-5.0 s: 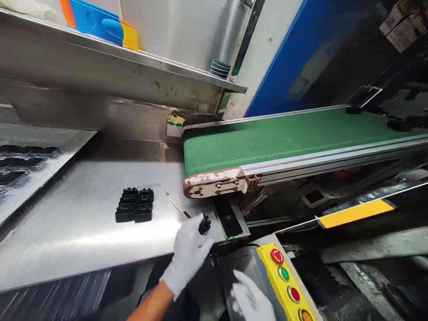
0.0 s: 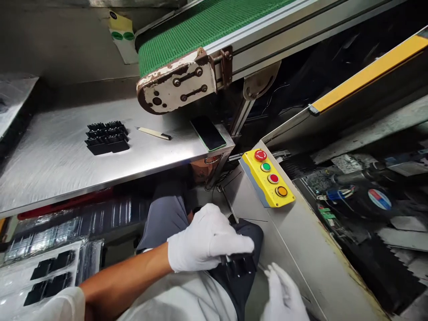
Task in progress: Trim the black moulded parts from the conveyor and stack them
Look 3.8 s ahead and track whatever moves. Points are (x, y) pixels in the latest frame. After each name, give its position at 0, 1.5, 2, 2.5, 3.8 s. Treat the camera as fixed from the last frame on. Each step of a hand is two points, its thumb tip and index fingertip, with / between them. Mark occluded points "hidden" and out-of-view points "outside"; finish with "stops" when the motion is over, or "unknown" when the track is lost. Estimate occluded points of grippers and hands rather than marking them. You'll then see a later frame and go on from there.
black moulded part: (237, 264) outside outside outside hidden
left hand: (234, 247)/(253, 244) outside/(14, 280) unknown

